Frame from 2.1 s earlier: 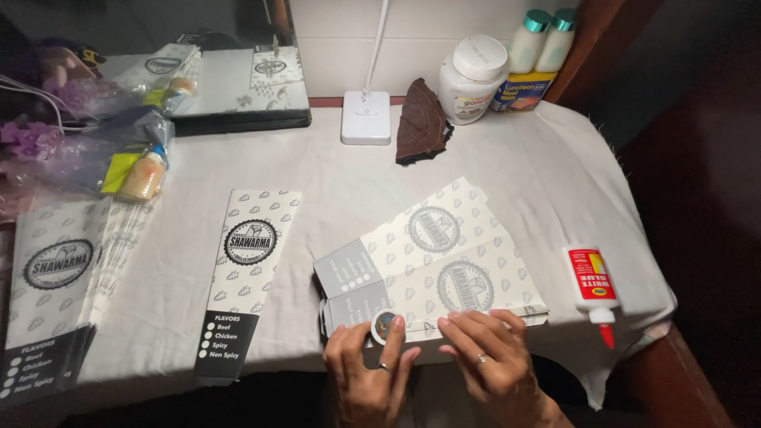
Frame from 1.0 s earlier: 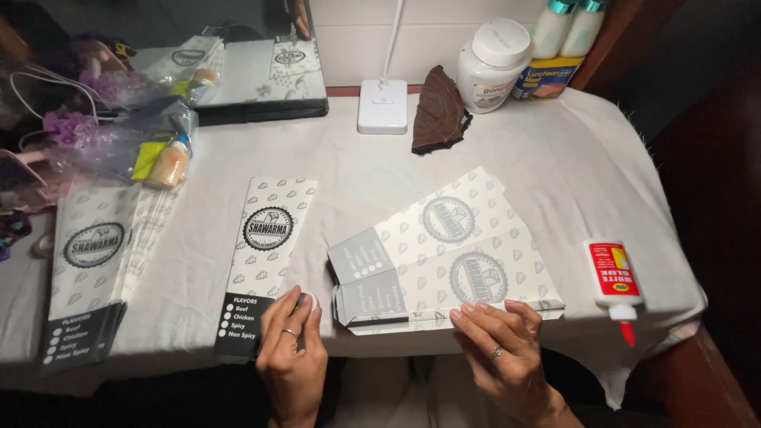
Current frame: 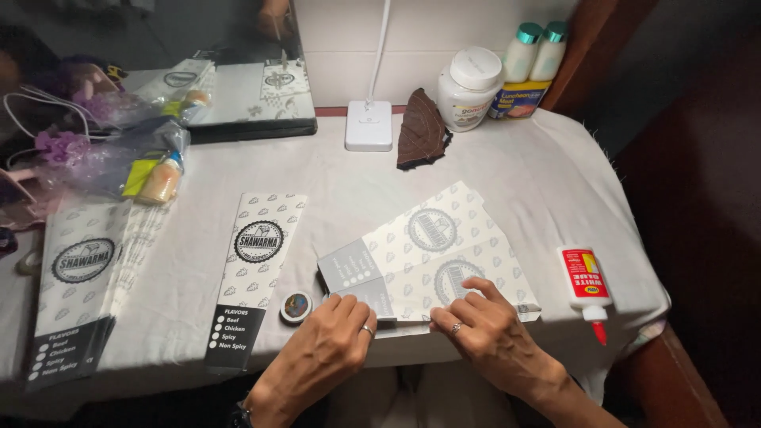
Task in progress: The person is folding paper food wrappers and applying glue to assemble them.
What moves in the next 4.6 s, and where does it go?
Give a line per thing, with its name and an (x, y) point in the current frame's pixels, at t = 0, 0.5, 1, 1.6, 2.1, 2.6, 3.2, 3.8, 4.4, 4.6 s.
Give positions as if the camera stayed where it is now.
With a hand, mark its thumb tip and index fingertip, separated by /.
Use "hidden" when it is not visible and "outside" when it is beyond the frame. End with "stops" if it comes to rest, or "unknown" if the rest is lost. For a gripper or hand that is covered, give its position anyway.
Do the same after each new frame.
printed shawarma paper wrapper: (426, 262) (431, 260) (422, 251) (429, 261) (432, 276) stops
left hand: (355, 312)/(364, 319) (411, 345)/(397, 334) (409, 327)/(394, 303) (424, 329)/(400, 300) (421, 335)/(402, 307) (372, 304)/(372, 293) (365, 306)/(375, 297) (367, 298)/(375, 294) (387, 301)/(389, 300) (384, 301)/(401, 296)
right hand: (435, 316)/(439, 317) (458, 288)/(456, 282) (432, 294)/(432, 307) (394, 214)/(396, 212) (408, 311)/(406, 297) (413, 304)/(413, 302) (491, 309)/(484, 298) (505, 308)/(504, 305) (506, 305)/(508, 309) (512, 296)/(507, 311)

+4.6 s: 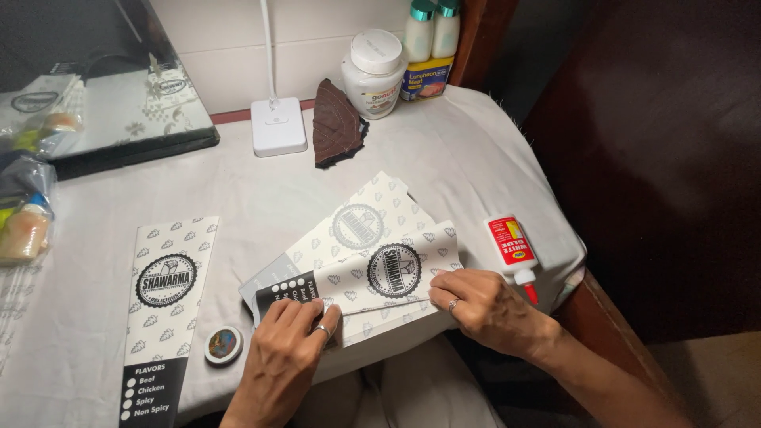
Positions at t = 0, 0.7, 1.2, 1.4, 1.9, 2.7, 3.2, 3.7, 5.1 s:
small round white jar with dark lid: (224, 345) (224, 345) (224, 345) (223, 345) (322, 280) (435, 223) (267, 305) (437, 292) (317, 276)
printed shawarma paper wrapper: (360, 282) (359, 283) (350, 284) (376, 274) (347, 286) (354, 285) (347, 286) stops
left hand: (316, 317)/(333, 308) (333, 315)/(332, 317) (362, 345)/(380, 302) (391, 331)/(385, 314) (360, 357)/(384, 313) (345, 354)/(379, 306) (356, 349)/(388, 304) (337, 348)/(377, 304) (346, 350)/(390, 302)
right hand: (443, 282)/(441, 299) (434, 290)/(441, 300) (386, 292)/(394, 294) (241, 348)/(219, 334) (328, 290)/(308, 285) (436, 246)/(420, 226) (270, 316)/(250, 305) (439, 308)/(419, 292) (319, 293)/(298, 282)

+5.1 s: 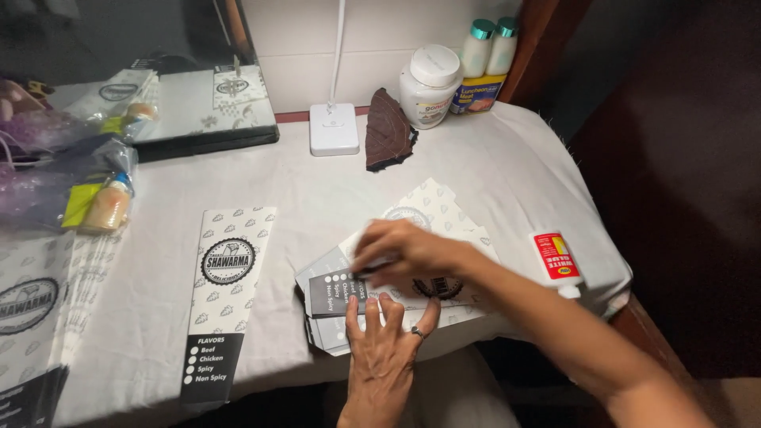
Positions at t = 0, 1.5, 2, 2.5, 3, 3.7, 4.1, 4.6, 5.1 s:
small round white jar with dark lid: (370, 269) (504, 217) stops
printed shawarma paper wrapper: (402, 283) (230, 278) stops
printed shawarma paper wrapper: (413, 218) (410, 275) (410, 274) (413, 272) (417, 271) (414, 270) (415, 270) (418, 270) (421, 272)
left hand: (388, 344)/(436, 302) (243, 286)/(208, 289) (255, 304)/(204, 286) (393, 336)/(381, 331) (389, 335)/(382, 329) (391, 337)/(378, 331) (387, 336)/(379, 328) (383, 331)/(378, 331) (381, 326)/(382, 333)
right hand: (369, 286)/(350, 273) (448, 322)/(449, 314) (445, 321)/(451, 313) (447, 320)/(447, 309) (450, 318)/(450, 313) (433, 321)/(437, 312) (433, 328)/(438, 313) (433, 321)/(439, 314) (425, 323)/(434, 310)

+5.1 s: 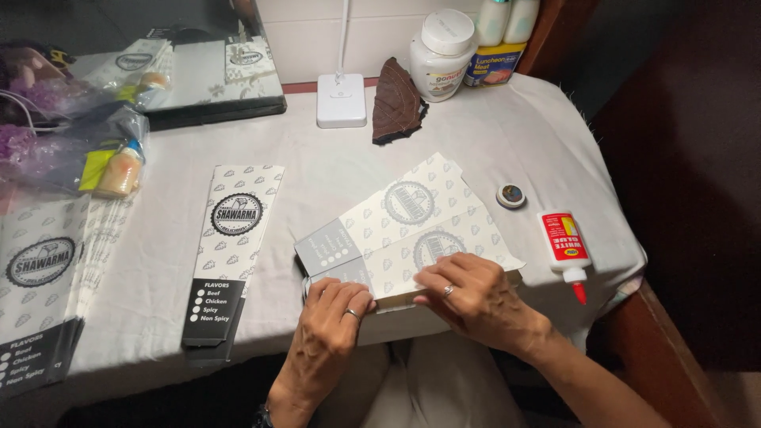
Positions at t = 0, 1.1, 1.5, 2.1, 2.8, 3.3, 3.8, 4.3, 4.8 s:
left hand: (369, 298)/(370, 305) (333, 319)/(334, 312) (330, 317)/(328, 317) (328, 304)/(324, 311) (330, 299)/(318, 312) (350, 314)/(356, 300) (359, 312)/(391, 289) (381, 309)/(409, 286) (369, 307)/(418, 283)
right hand: (412, 296)/(423, 285) (391, 290)/(384, 306) (386, 297)/(379, 305) (372, 296)/(382, 296) (372, 293)/(383, 293) (396, 283)/(410, 288) (404, 289)/(420, 283) (428, 285)/(440, 283) (441, 283)/(456, 279)

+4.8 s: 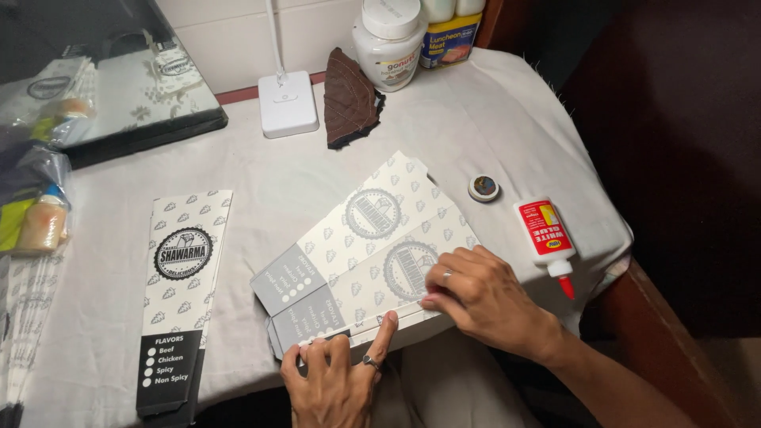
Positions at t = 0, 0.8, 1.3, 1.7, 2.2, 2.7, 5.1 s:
small round white jar with dark lid: (483, 188) (483, 188) (482, 185) (429, 308) (417, 317) (409, 315) (354, 332)
left hand: (343, 344)/(393, 311) (364, 342)/(385, 312) (346, 347)/(386, 315) (335, 344)/(384, 313) (356, 345)/(387, 310) (332, 344)/(377, 312) unknown
right hand: (421, 300)/(436, 295) (461, 274)/(476, 274) (468, 198)/(477, 190) (437, 321)/(419, 311) (433, 320)/(414, 311) (413, 327)/(403, 313) (348, 351)/(340, 316)

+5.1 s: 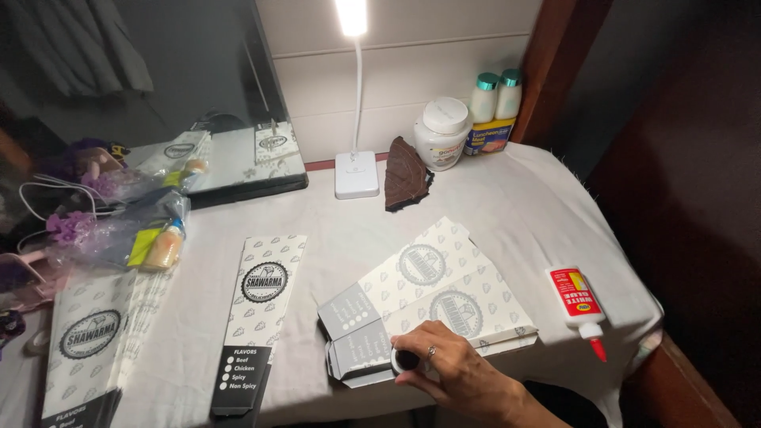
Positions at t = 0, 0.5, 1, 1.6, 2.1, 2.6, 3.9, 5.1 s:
small round white jar with dark lid: (405, 359) (407, 360) (405, 357) (310, 359) (311, 362) (300, 352) stops
printed shawarma paper wrapper: (419, 306) (422, 306) (420, 303) (417, 301) (417, 299) (419, 301) (431, 283) (417, 295)
right hand: (397, 378)/(394, 343) (398, 381)/(396, 345) (431, 373)/(433, 352) (447, 365)/(447, 353) (446, 365)/(446, 353) (450, 366)/(445, 352) (469, 306)/(466, 301) (405, 254)/(400, 258)

